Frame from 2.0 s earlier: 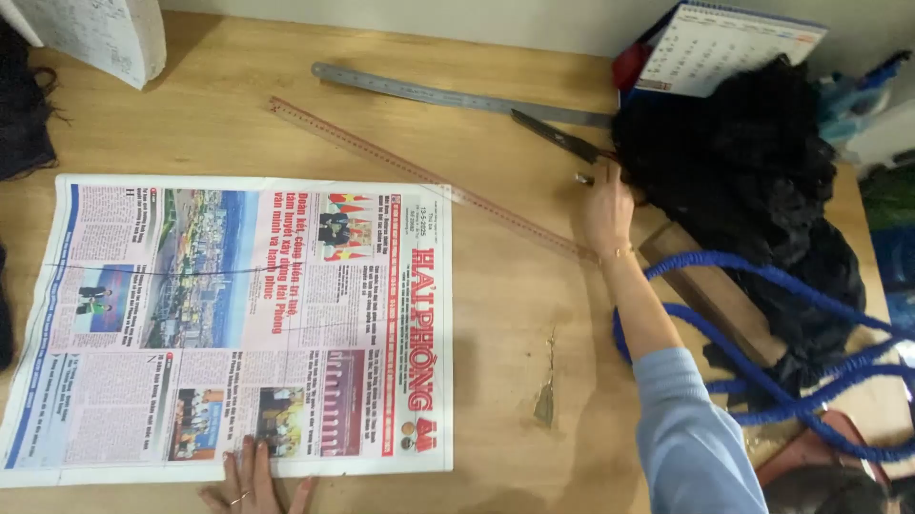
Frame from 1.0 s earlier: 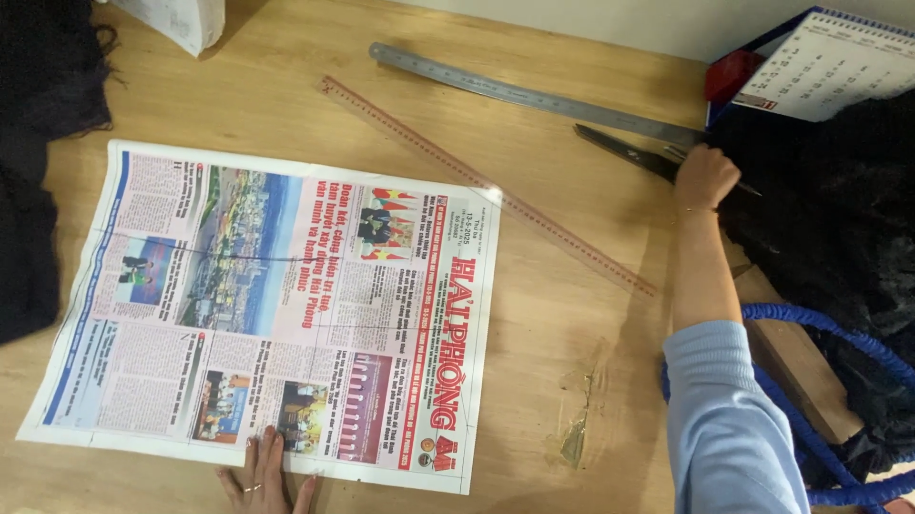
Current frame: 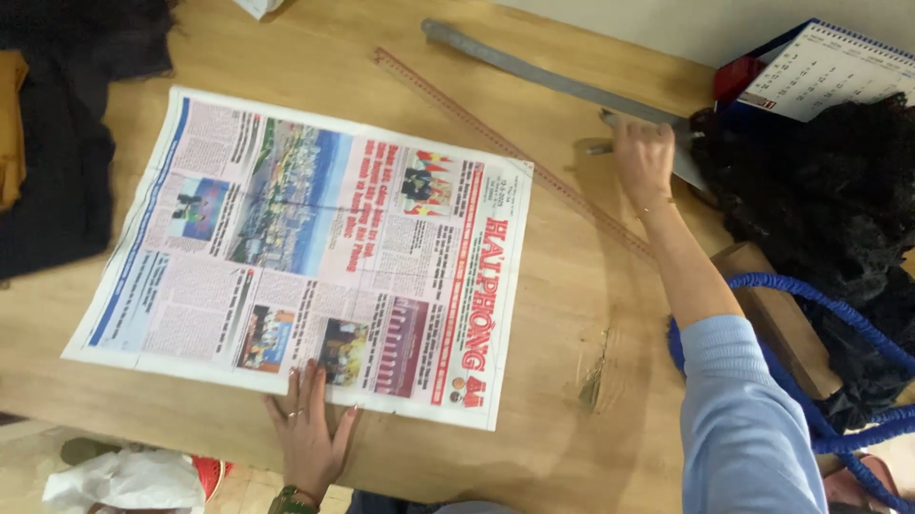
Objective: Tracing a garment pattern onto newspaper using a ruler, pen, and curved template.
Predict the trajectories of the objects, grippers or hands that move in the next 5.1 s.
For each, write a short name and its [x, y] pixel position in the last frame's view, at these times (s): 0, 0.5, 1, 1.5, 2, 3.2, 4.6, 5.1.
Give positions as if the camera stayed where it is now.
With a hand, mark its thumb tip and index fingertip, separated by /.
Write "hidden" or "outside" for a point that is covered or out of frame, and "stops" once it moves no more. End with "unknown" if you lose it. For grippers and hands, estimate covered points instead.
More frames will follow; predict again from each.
dark pen: [622, 147] [573, 116] [532, 304] [586, 297] [583, 271] [566, 262] [577, 265] [578, 265]
gray French curve template: [669, 154] [493, 104] [423, 263] [487, 259] [456, 269] stops
left hand: [354, 408]/[323, 369] [335, 429]/[315, 386] [286, 363]/[271, 319] [279, 344]/[270, 301] [382, 304]/[384, 266] [380, 300]/[379, 253] stops
right hand: [640, 129]/[620, 131] [577, 76]/[577, 103] [521, 268]/[530, 254] [577, 264]/[589, 246] [556, 269]/[574, 267] [546, 259]/[568, 257] [548, 274]/[568, 268] [547, 275]/[567, 273]

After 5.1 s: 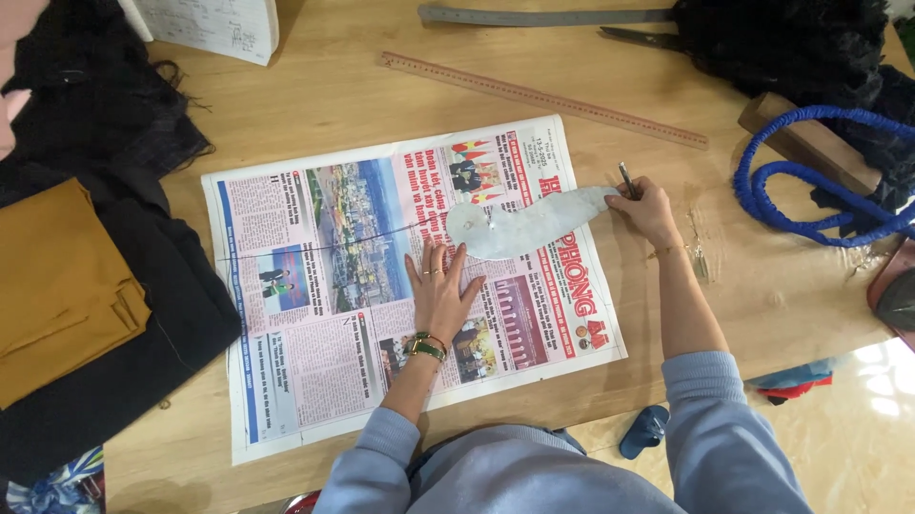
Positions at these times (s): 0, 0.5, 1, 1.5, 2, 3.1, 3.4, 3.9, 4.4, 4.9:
dark pen: [629, 181] [627, 182] [626, 181] [627, 181] [629, 182] [628, 181] [632, 182] [613, 278] [463, 285] [460, 279]
left hand: [484, 277]/[464, 247] [483, 276]/[463, 247] [483, 276]/[464, 248] [483, 276]/[465, 250] [484, 276]/[464, 248] [483, 276]/[464, 248] [482, 272]/[464, 248] [480, 234]/[488, 235] [531, 226]/[507, 224] [534, 221]/[500, 219]
right hand: [605, 202]/[619, 193] [605, 201]/[619, 192] [604, 200]/[618, 190] [604, 201]/[617, 189] [602, 203]/[614, 188] [604, 205]/[619, 190] [610, 198]/[618, 186] [603, 280]/[596, 269] [454, 290]/[455, 272] [450, 284]/[454, 268]

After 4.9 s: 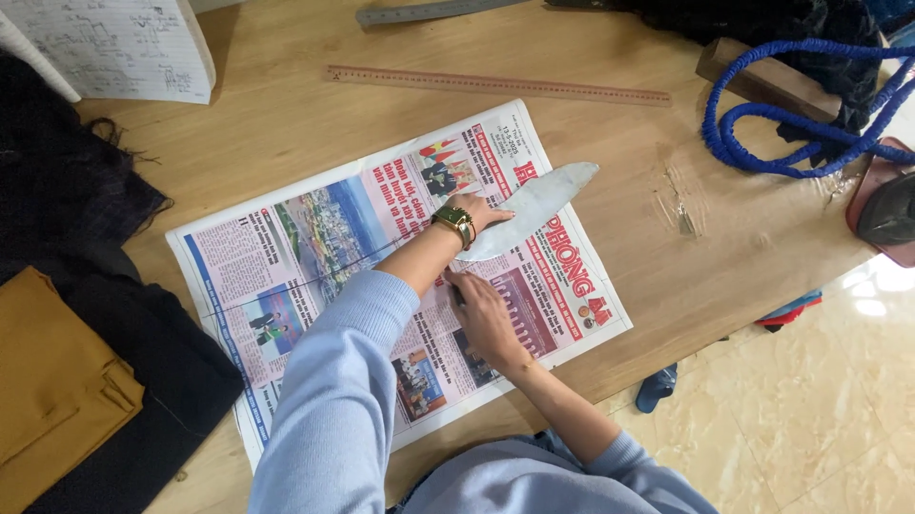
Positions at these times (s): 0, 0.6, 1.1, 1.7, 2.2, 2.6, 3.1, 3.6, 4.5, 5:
dark pen: [456, 290] [591, 223] [516, 279] [509, 270] [600, 213] [597, 216] [597, 173] [725, 229] [516, 214] [618, 136]
gray French curve template: [520, 214] [520, 214] [520, 214] [520, 214] [520, 214] [519, 213] [519, 212] [662, 213] [693, 287] [693, 287]
translucent red ruler: [497, 86] [497, 86] [497, 86] [497, 86] [497, 86] [497, 86] [497, 86] [497, 86] [497, 86] [527, 125]
newspaper sheet: [396, 286] [396, 286] [396, 286] [396, 286] [396, 286] [396, 286] [396, 286] [408, 296] [419, 302] [419, 302]
left hand: [517, 214]/[481, 216] [518, 216]/[479, 216] [517, 215]/[479, 215] [518, 214]/[479, 214] [521, 216]/[480, 220] [510, 235]/[477, 256] [523, 349]/[507, 311] [523, 349]/[507, 309] [527, 344]/[511, 307] [507, 398]/[467, 366]
right hand: [447, 297]/[447, 280] [591, 223]/[581, 216] [509, 292]/[505, 280] [506, 280]/[502, 269] [604, 214]/[595, 208] [559, 226]/[559, 194] [546, 223]/[554, 174] [690, 213]/[702, 224] [499, 204]/[486, 203] [576, 151]/[581, 123]

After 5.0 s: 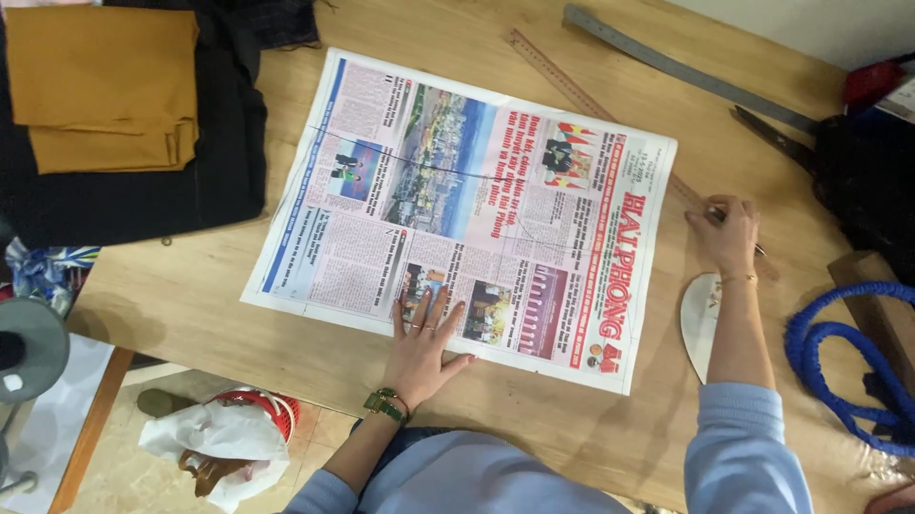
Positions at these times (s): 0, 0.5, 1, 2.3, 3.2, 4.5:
dark pen: [735, 228] [772, 285] outside [599, 500] [614, 468] [494, 373]
translucent red ruler: [659, 171] [707, 204] [656, 384] [573, 378] [611, 356] [226, 304]
left hand: [475, 357]/[465, 304] [473, 350]/[463, 300] [470, 352]/[476, 325] [460, 340]/[469, 331] [458, 347]/[467, 316] [203, 254]/[204, 229]
right hand: [687, 216]/[710, 196] [736, 257]/[747, 266] [659, 497]/[648, 500] [599, 471]/[590, 463] [592, 435]/[621, 427] [453, 355]/[466, 330]

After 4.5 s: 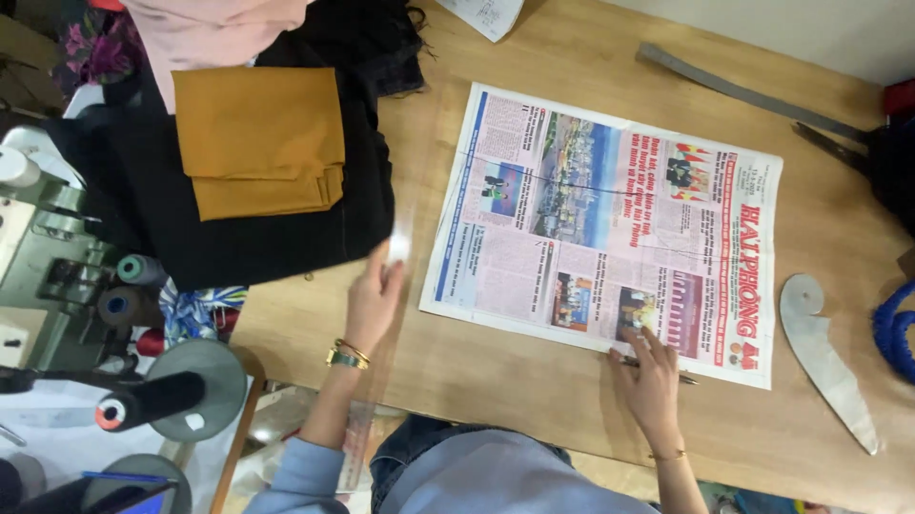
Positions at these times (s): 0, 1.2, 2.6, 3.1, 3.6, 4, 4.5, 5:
dark pen: [659, 370] [508, 144] [488, 138] [474, 176] [469, 185] [471, 184] [461, 230] [581, 320]
translucent red ruler: [379, 314] [423, 252] [421, 261] [422, 263] [422, 266] [424, 266] [423, 264] [415, 244]
newspaper sheet: [612, 233] [598, 219] [598, 219] [598, 219] [598, 219] [598, 219] [598, 219] [603, 226]
left hand: [399, 265]/[389, 242] [427, 230]/[429, 204] [431, 230]/[429, 204] [431, 235]/[428, 205] [431, 238]/[429, 206] [432, 239]/[430, 206] [433, 237]/[431, 205] [416, 240]/[417, 212]
right hand: [612, 355]/[621, 332] [498, 137]/[494, 143] [475, 136]/[471, 145] [459, 176]/[458, 184] [454, 187]/[452, 193] [456, 184]/[455, 193] [442, 230]/[445, 240] [556, 321]/[566, 313]

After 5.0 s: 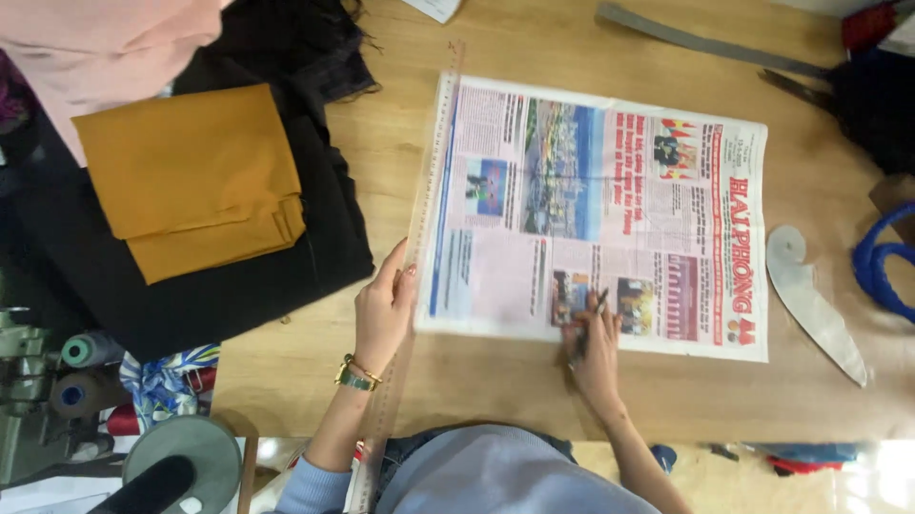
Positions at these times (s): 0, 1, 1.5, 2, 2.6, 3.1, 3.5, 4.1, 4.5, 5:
dark pen: [590, 324] [710, 302] [703, 296] [707, 296] [705, 295] [707, 296] [719, 295] [681, 257] [676, 250] [665, 247]
translucent red ruler: [409, 278] [639, 452] [608, 468] [611, 468] [613, 477] stops
left hand: [409, 275]/[405, 242] [639, 421]/[631, 395] [615, 423]/[599, 409] [619, 426]/[602, 419] [620, 434]/[602, 426] [620, 435]/[601, 426] [615, 436]/[596, 426] [615, 434]/[595, 425] [617, 427]/[599, 419] [618, 426]/[599, 418]
right hand: [564, 328]/[573, 319] [693, 315]/[690, 300] [683, 314]/[682, 297] [686, 314]/[684, 297] [687, 314]/[684, 296] [688, 314]/[684, 296] [708, 298]/[693, 287] [659, 269]/[658, 261] [653, 258]/[653, 254] [645, 258]/[644, 253]

